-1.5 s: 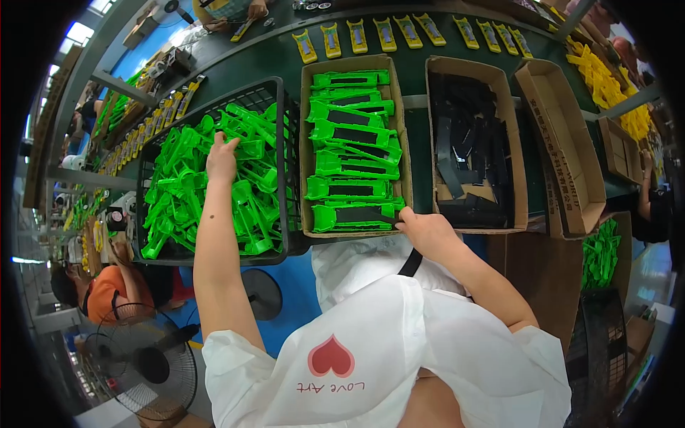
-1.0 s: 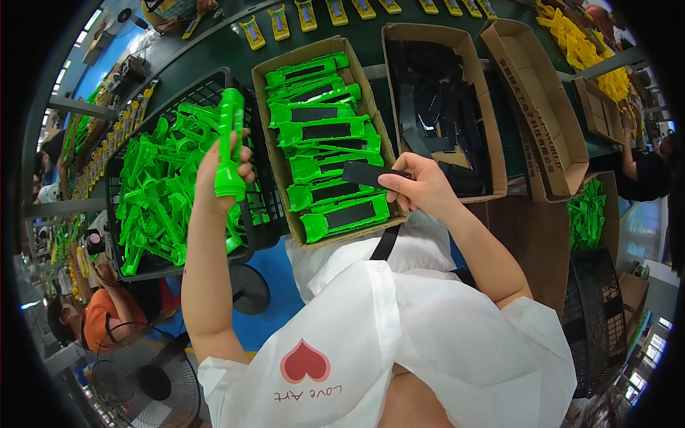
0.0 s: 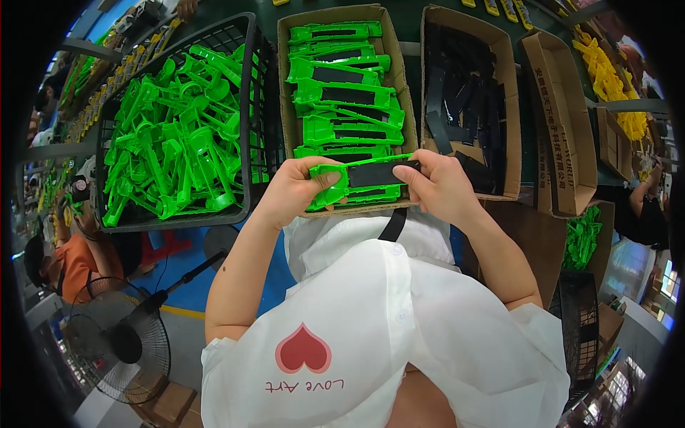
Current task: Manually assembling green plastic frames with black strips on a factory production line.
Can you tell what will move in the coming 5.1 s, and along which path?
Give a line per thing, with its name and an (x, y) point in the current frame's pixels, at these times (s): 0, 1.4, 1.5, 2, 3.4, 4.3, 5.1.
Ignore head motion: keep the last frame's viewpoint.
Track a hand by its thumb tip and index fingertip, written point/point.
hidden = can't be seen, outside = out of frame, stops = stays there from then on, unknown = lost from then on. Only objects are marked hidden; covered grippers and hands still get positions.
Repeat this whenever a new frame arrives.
green plastic frame: (359, 178) (332, 41) (333, 33) stops
black strip: (382, 173) (339, 42) (341, 33) (346, 35) stops
green plastic frame: hidden hidden hidden hidden (388, 117) (365, 175) (385, 146)
black strip: hidden hidden hidden hidden (410, 147) (382, 170) (396, 148)
left hand: (338, 174)/(344, 171) (325, 52)/(323, 28) (329, 42)/(324, 18) (215, 123)/(219, 107) (350, 147)/(374, 141) (345, 171)/(349, 166) (388, 143)/(372, 140)
right hand: (398, 170)/(407, 179) (457, 160)/(462, 155) (449, 148)/(456, 141) (469, 133)/(478, 136) (432, 149)/(426, 155) (401, 164)/(419, 174) (393, 156)/(407, 136)

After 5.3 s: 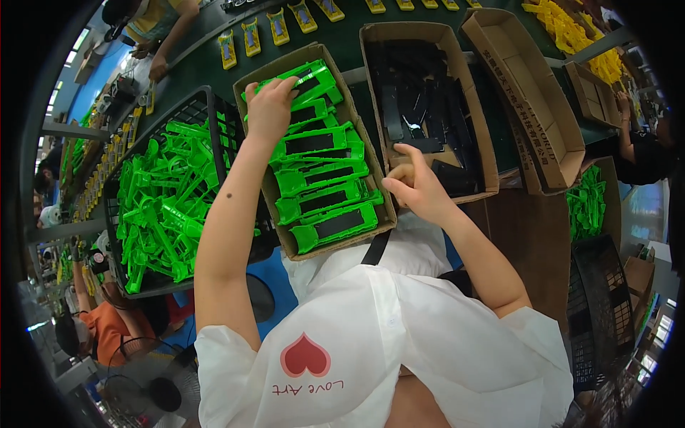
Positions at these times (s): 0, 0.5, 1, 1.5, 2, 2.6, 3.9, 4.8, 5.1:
green plastic frame: hidden hidden hidden (161, 160) (327, 219) (331, 211) (293, 126) stops
black strip: hidden hidden hidden (376, 172) (347, 210) (339, 206) (299, 123) stops
left hand: (299, 97)/(296, 86) (290, 116)/(283, 96) (191, 190)/(186, 183) (155, 198)/(150, 189) (316, 218)/(322, 213) (308, 216)/(312, 207) (219, 152)/(208, 144) (197, 207)/(193, 190) (196, 199)/(198, 191)
right hand: (388, 181)/(392, 153) (422, 152)/(424, 132) (414, 154)/(422, 150) (396, 178)/(403, 180) (371, 203)/(382, 206) (366, 192)/(386, 181) (412, 133)/(423, 128) (410, 138)/(422, 131) (420, 131)/(429, 129)

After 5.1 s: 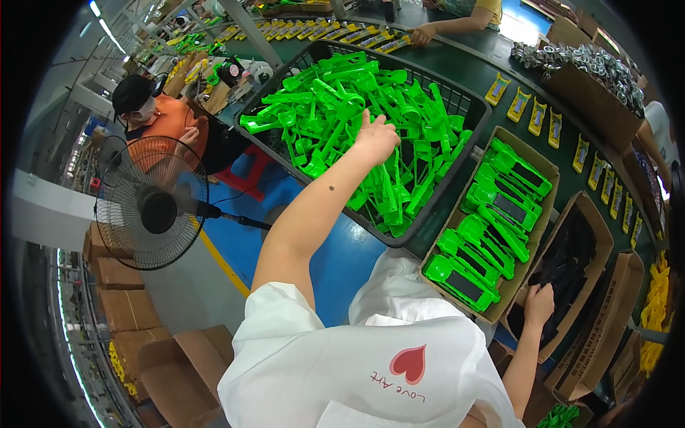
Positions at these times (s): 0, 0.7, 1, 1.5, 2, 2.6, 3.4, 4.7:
green plastic frame: hidden (383, 129) (474, 197) (477, 270) (473, 266) (482, 270) (483, 244) (480, 253)
black strip: hidden (548, 264) (511, 261) (494, 278) (488, 270) (491, 280) hidden (485, 257)
left hand: (386, 150)/(392, 147) (355, 140)/(346, 131) (442, 199)/(446, 197) (473, 256)/(474, 255) (469, 255)/(472, 254) (484, 276)/(482, 271) (504, 236)/(504, 250) (405, 185)/(411, 181)
right hand: (538, 284)/(542, 289) (547, 276)/(547, 275) (525, 271)/(516, 278) (506, 286)/(502, 291) (499, 275)/(510, 285) (483, 282)/(504, 279) (518, 290)/(515, 294) (518, 277)/(518, 278)

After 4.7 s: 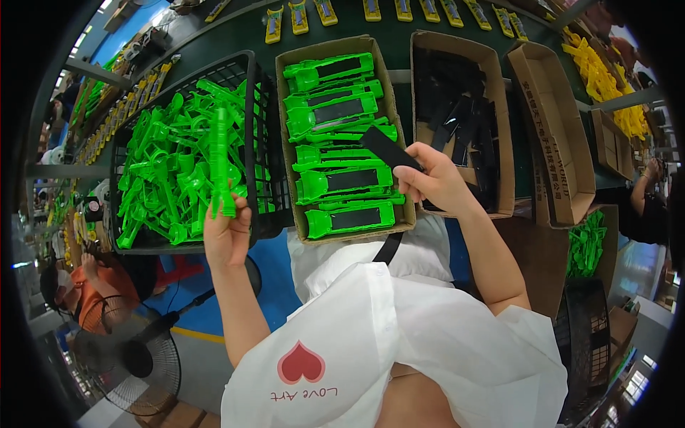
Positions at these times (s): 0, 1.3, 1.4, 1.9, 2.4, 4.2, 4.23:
green plastic frame: (222, 163) (339, 206) (337, 206) (342, 198) (363, 189) (343, 158) (343, 158)
black strip: (391, 152) (356, 199) (354, 200) (349, 195) (376, 189) (349, 160) (349, 160)
left hand: (219, 196)/(226, 184) (312, 205)/(317, 198) (313, 206)/(318, 201) (313, 203)/(318, 195) (350, 191)/(346, 184) (222, 176)/(222, 171) (224, 176)/(222, 170)
right hand: (398, 169)/(402, 168) (375, 195)/(382, 204) (372, 195)/(381, 206) (370, 183)/(401, 174) (371, 198)/(394, 171) (465, 128)/(474, 120) (465, 127)/(474, 120)

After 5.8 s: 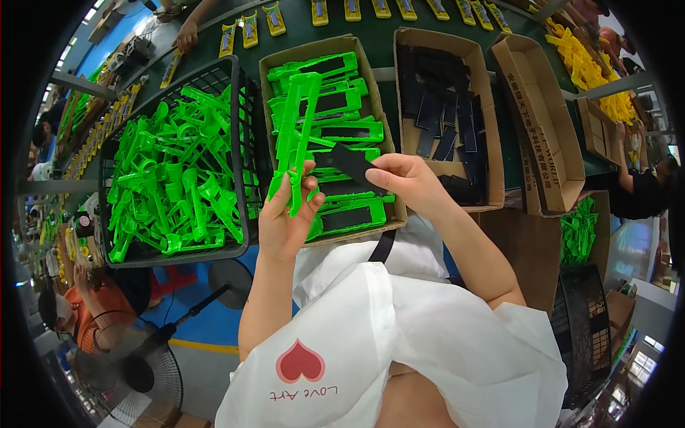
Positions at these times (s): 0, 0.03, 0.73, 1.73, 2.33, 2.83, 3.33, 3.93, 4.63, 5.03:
green plastic frame: (294, 137) (295, 137) (338, 180) (358, 191) (363, 208) (330, 117) (335, 137) stops
black strip: (358, 168) (363, 161) (374, 198) (365, 190) (372, 204) (337, 118) (341, 136) (330, 136) stops
green plastic frame: hidden hidden hidden hidden hidden hidden hidden hidden (340, 183) (345, 202)
left hand: (280, 178)/(302, 163) (281, 179)/(303, 164) (309, 197)/(316, 189) (329, 206)/(331, 195) (356, 217)/(348, 211) (337, 132)/(330, 101) (347, 155)/(325, 127) (195, 200)/(192, 192) (312, 195)/(318, 185) (322, 201)/(328, 196)
right hand: (369, 174)/(366, 175) (368, 174)/(364, 173) (386, 188)/(390, 193) (383, 177)/(396, 176) (371, 215)/(383, 196) (415, 169)/(426, 150) (421, 141)/(432, 141) (429, 133)/(435, 136) (388, 192)/(391, 198) (380, 192)/(385, 197)

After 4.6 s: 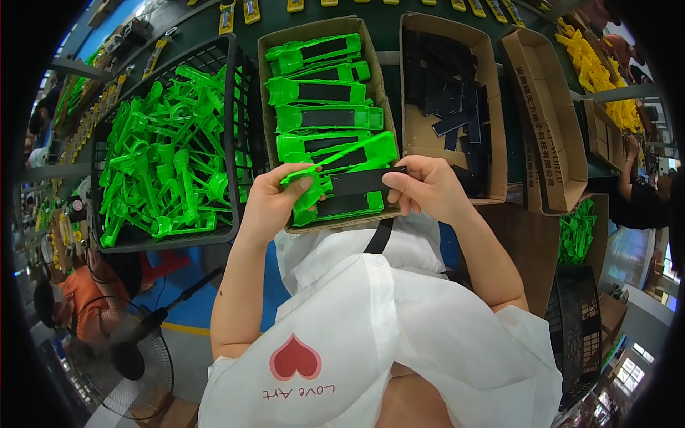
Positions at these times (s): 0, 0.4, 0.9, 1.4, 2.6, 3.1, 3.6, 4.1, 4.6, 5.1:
green plastic frame: (337, 166) (342, 186) (345, 185) (364, 174) (344, 189) (352, 188) (353, 182) (361, 185) (313, 91) (313, 91)
black strip: (368, 181) (364, 180) (354, 180) (368, 172) (364, 181) (362, 183) (359, 181) (375, 183) hidden hidden
left hand: (307, 178)/(314, 168) (317, 185)/(323, 180) (316, 187)/(322, 181) (349, 182)/(343, 174) (328, 186)/(330, 181) (327, 188)/(331, 181) (339, 190)/(330, 179) (365, 185)/(352, 184) (317, 67)/(312, 44) (218, 111)/(193, 95)
right hand: (387, 177)/(389, 184) (379, 177)/(383, 183) (375, 169)/(400, 161) (392, 159)/(407, 162) (376, 178)/(381, 184) (380, 177)/(398, 180) (375, 178)/(392, 173) (369, 195)/(384, 173) (436, 161)/(441, 149) (451, 130)/(455, 115)

